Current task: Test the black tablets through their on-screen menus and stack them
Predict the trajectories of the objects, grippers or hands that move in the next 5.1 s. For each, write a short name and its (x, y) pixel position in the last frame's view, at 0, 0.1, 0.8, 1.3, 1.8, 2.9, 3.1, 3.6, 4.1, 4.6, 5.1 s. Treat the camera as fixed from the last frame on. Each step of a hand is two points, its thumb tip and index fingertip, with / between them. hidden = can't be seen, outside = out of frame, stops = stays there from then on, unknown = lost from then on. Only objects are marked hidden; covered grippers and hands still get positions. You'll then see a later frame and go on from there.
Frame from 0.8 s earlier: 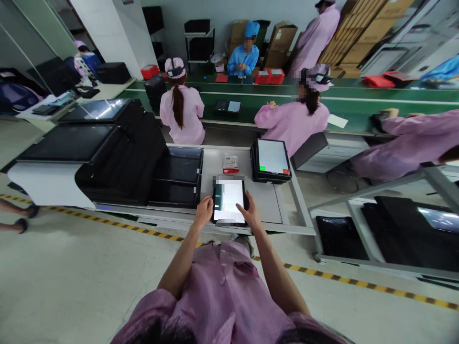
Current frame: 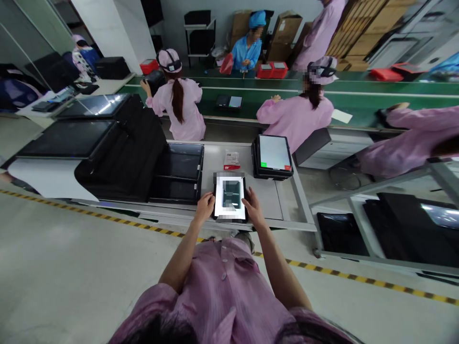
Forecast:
left hand: (213, 196)/(216, 196) (213, 197)/(216, 196) (216, 208)/(214, 203) (215, 207)/(214, 203) (215, 207)/(214, 203) (215, 190)/(216, 189) stops
right hand: (242, 199)/(248, 186) (238, 204)/(247, 188) (238, 210)/(247, 191) (238, 209)/(247, 190) (238, 209)/(247, 190) (236, 194)/(233, 189) (240, 195)/(236, 190) (237, 198)/(234, 191) (242, 196)/(239, 189) (241, 195)/(237, 191) (248, 192)/(250, 184)

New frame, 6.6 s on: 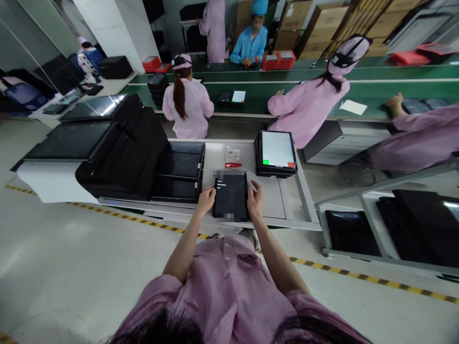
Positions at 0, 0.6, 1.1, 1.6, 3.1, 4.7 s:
left hand: (214, 189)/(219, 190) (214, 189)/(218, 190) (214, 189)/(218, 189) (214, 189)/(218, 189) (214, 189)/(219, 189) (214, 189)/(218, 202)
right hand: (251, 187)/(251, 181) (250, 188)/(250, 182) (245, 188)/(240, 185) (240, 182)/(237, 178) (234, 184)/(233, 178) (245, 186)/(241, 189)

